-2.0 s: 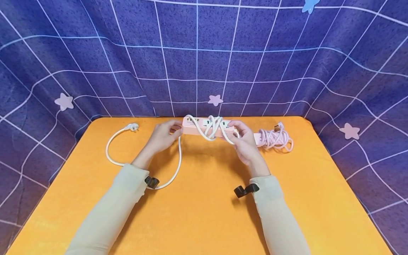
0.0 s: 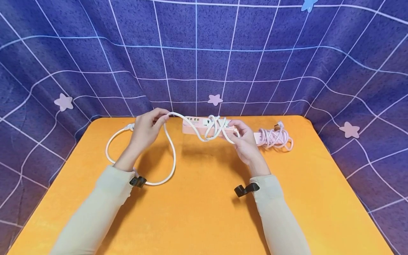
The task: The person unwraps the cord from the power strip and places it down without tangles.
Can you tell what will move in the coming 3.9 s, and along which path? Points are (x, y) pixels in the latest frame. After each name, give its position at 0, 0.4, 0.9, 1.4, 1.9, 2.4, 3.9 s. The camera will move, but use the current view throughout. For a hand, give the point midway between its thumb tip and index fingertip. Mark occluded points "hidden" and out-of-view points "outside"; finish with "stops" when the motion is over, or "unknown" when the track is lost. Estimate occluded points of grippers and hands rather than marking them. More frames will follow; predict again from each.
left hand: (164, 115) (161, 116) (153, 122) (146, 127) (139, 128) stops

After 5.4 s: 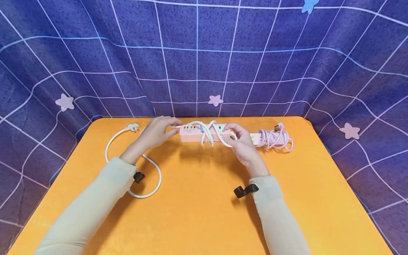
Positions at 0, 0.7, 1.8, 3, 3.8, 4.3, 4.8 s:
left hand: (177, 127) (173, 124) (162, 120) (132, 150) (131, 181) (134, 187) (136, 186)

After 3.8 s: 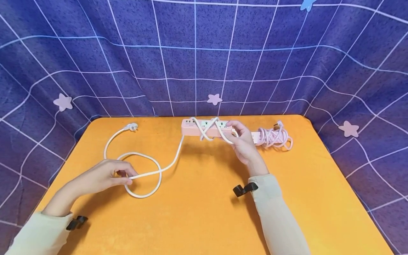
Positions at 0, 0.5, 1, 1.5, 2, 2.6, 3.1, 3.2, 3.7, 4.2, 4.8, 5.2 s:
left hand: (130, 181) (133, 187) (135, 186) (148, 152) (166, 137) (177, 136) (179, 138) (179, 138) (177, 135) (174, 128) (172, 126) (170, 124)

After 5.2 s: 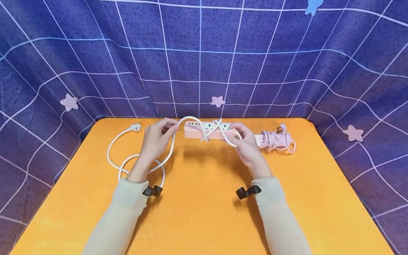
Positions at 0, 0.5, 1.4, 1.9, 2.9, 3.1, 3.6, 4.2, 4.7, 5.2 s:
left hand: (174, 125) (173, 125) (169, 129) (164, 139) (161, 174) (161, 179) (164, 185) (166, 180) (176, 148) (184, 141)

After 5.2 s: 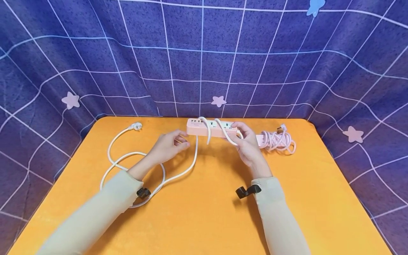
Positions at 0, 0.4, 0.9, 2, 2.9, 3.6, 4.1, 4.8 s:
left hand: (185, 141) (190, 143) (192, 145) (187, 140) (180, 130) (177, 126) (173, 122) (163, 125)

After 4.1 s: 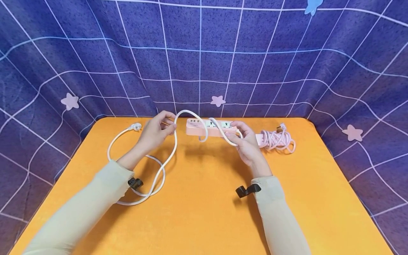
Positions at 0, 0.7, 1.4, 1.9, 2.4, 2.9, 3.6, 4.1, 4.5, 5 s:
left hand: (172, 122) (163, 125) (156, 144) (157, 162) (159, 170) (161, 169) (173, 148) (191, 149) (198, 156) (195, 158)

